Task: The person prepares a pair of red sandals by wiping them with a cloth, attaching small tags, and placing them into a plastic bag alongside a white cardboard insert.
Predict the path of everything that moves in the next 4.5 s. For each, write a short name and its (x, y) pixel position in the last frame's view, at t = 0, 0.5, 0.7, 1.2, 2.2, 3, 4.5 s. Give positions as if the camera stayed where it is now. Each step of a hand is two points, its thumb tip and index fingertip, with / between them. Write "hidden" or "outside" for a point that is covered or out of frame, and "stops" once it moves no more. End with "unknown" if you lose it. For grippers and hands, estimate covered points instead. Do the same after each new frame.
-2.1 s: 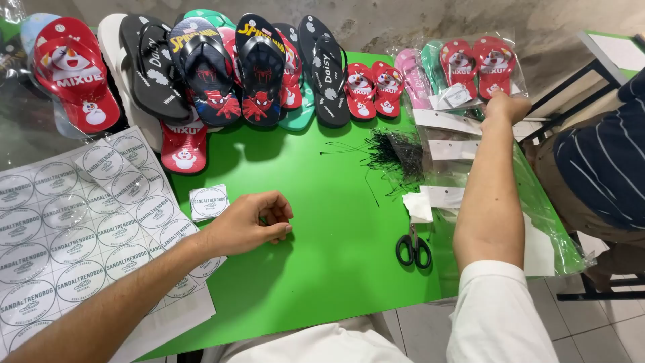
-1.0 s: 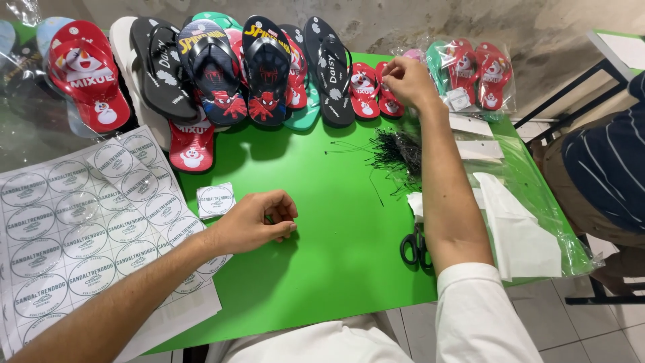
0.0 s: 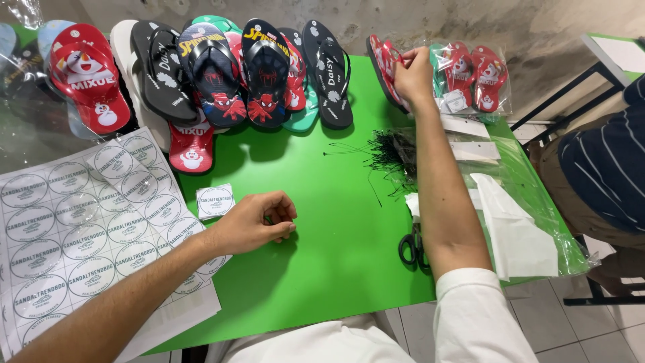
small red Mixue sandal: (384, 73) (370, 167) (365, 258) (324, 276) (300, 272) (291, 276) (291, 276)
small red Mixue sandal: (397, 69) (383, 132) (360, 203) (343, 228) (341, 260) (335, 271) (335, 271)
thin black tag string: (373, 188) (373, 188) (373, 188) (373, 188) (373, 188) (373, 188) (354, 199)
left hand: (294, 226)/(291, 222) (296, 215)/(294, 218) (295, 207)/(294, 215) (302, 217)/(302, 204) (305, 239)/(313, 234) (301, 248)/(311, 240) (300, 250)/(308, 239)
right hand: (399, 64)/(404, 59) (385, 135)/(380, 124) (380, 222)/(374, 208) (340, 256)/(345, 239) (352, 243)/(344, 223) (360, 237)/(357, 213) (389, 234)/(377, 186)

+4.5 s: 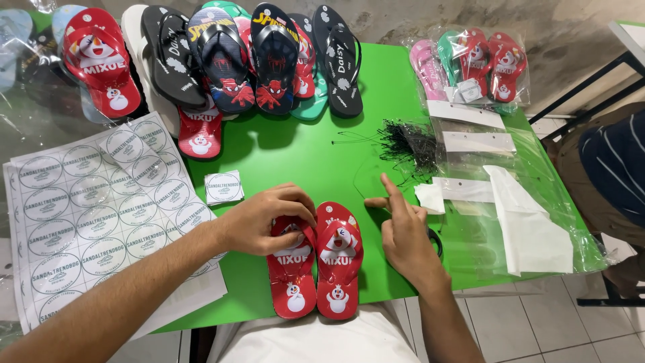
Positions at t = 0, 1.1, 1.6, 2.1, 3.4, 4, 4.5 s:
thin black tag string: (359, 189) (363, 181) (346, 233) (315, 247) (320, 250) (328, 250) (320, 250)
left hand: (302, 238)/(311, 227) (301, 236)/(312, 226) (304, 242)/(314, 227) (319, 249)/(314, 247) (316, 254)/(309, 257) (307, 249)/(298, 248) (312, 242)/(297, 236)
right hand: (394, 226)/(383, 176) (386, 205)/(375, 202) (364, 242)/(364, 235) (323, 257)/(318, 253) (329, 260)/(329, 247) (342, 254)/(349, 259) (332, 252)/(337, 254)

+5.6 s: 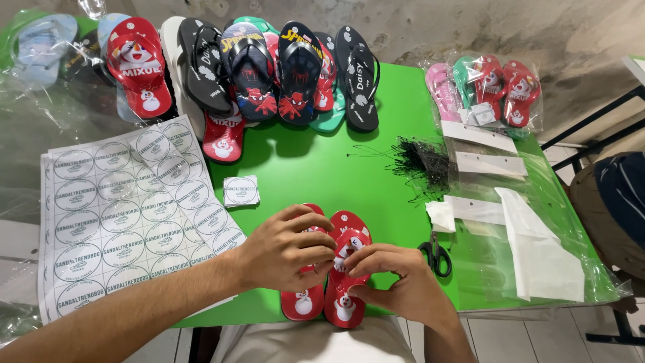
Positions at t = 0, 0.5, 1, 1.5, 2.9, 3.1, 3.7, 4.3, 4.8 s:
left hand: (335, 257)/(329, 258) (337, 267)/(337, 264) (337, 264)/(337, 266) (335, 264)/(333, 266) (337, 264)/(332, 266) (338, 265)/(331, 268) (336, 261)/(333, 260) (327, 272)/(327, 267) (330, 261)/(333, 256)
right hand: (349, 290)/(352, 280) (346, 272)/(350, 264) (346, 271)/(349, 265) (339, 275)/(342, 267) (339, 271)/(339, 269) (341, 271)/(340, 269) (351, 272)/(354, 263) (430, 223)/(448, 206) (440, 222)/(438, 215)

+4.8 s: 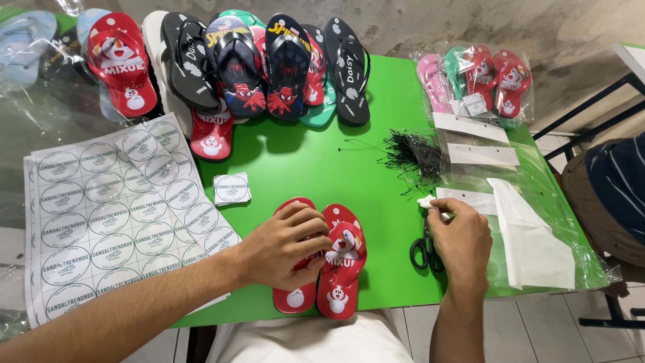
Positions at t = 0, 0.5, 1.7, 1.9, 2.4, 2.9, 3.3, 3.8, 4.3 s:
small red Mixue sandal: (341, 262) (341, 262) (337, 267) (338, 267) (336, 265) (335, 249) stops
small white wiping cloth: (427, 203) (405, 214) (342, 226) (345, 220) (368, 249) (327, 272) (337, 300) (330, 295) (293, 285)
left hand: (324, 258)/(326, 252) (323, 255)/(332, 250) (324, 260)/(332, 252) (324, 263)/(333, 254) (328, 272)/(326, 251) (327, 246)/(319, 237) stops
right hand: (434, 214)/(432, 208) (417, 226)/(412, 210) (353, 235)/(341, 228) (357, 231)/(345, 220) (378, 255)/(367, 257) (339, 281)/(326, 273) (344, 303)/(338, 308) (341, 300)/(333, 303) (301, 283)/(300, 284)

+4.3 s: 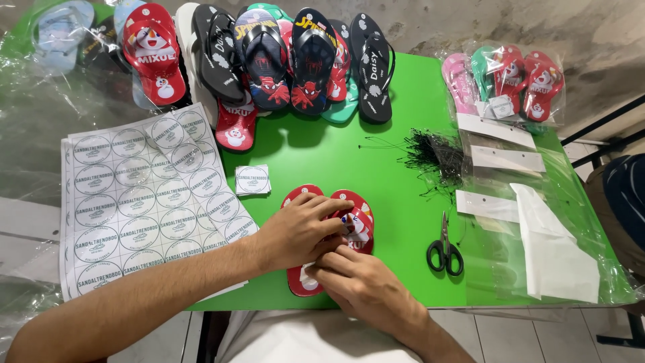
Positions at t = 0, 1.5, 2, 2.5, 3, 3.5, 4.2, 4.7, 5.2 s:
small red Mixue sandal: (352, 241) (352, 245) (352, 242) (352, 246) (352, 246) (352, 248) (350, 261) (346, 273) (348, 274)
small white wiping cloth: (308, 276) (341, 298) (311, 276) (343, 265) (355, 291) (351, 284) (389, 212) (358, 216) (361, 233)
left hand: (343, 236)/(339, 231) (347, 242)/(339, 236) (347, 239)/(340, 238) (348, 242)/(339, 237) (348, 242)/(339, 235) (348, 242)/(339, 236) (344, 250)/(356, 238) (344, 255)/(350, 254) (340, 255)/(345, 257)
right hand: (317, 275)/(315, 276) (354, 301)/(341, 307) (324, 280)/(311, 280) (357, 270)/(345, 268) (369, 293)/(354, 298) (360, 284)/(351, 293) (398, 222)/(384, 212) (365, 229)/(347, 223) (380, 242)/(357, 242)

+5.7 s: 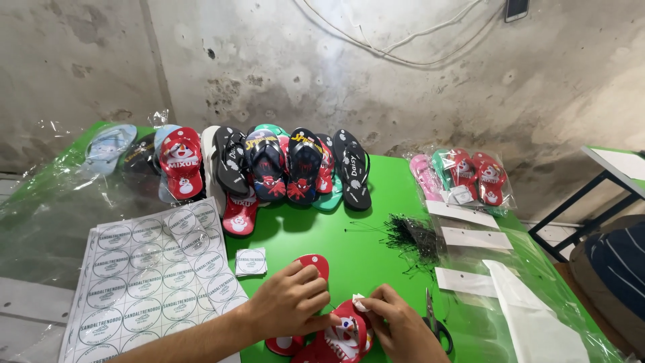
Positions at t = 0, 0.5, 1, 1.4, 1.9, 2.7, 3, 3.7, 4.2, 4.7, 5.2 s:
small red Mixue sandal: (298, 305) (311, 286) (313, 277) (320, 275) (324, 276) (322, 276) (319, 271) (320, 269) (322, 270) (323, 271) (325, 275)
small red Mixue sandal: (341, 339) (333, 326) (307, 325) (304, 326) stops
small white wiping cloth: (360, 302) (365, 302) (349, 267) (357, 278) (347, 263) (353, 269) (354, 282) (334, 289) (349, 253) (357, 259) (359, 273)
left hand: (344, 322)/(315, 305) (331, 312)/(328, 303) (316, 304)/(320, 292) (320, 309)/(329, 290) (320, 300)/(329, 294) (313, 304)/(327, 286) (310, 301)/(326, 282) (309, 302)/(331, 272) (312, 298)/(328, 284) stops
right hand: (364, 316)/(354, 301) (380, 307)/(366, 302) (356, 269)/(346, 271) (365, 284)/(353, 285) (354, 268)/(343, 270) (360, 276)/(359, 278) (363, 286)/(362, 289) (344, 297)/(340, 295) (361, 257)/(351, 258) (368, 264)/(364, 268) (370, 266)/(362, 272)

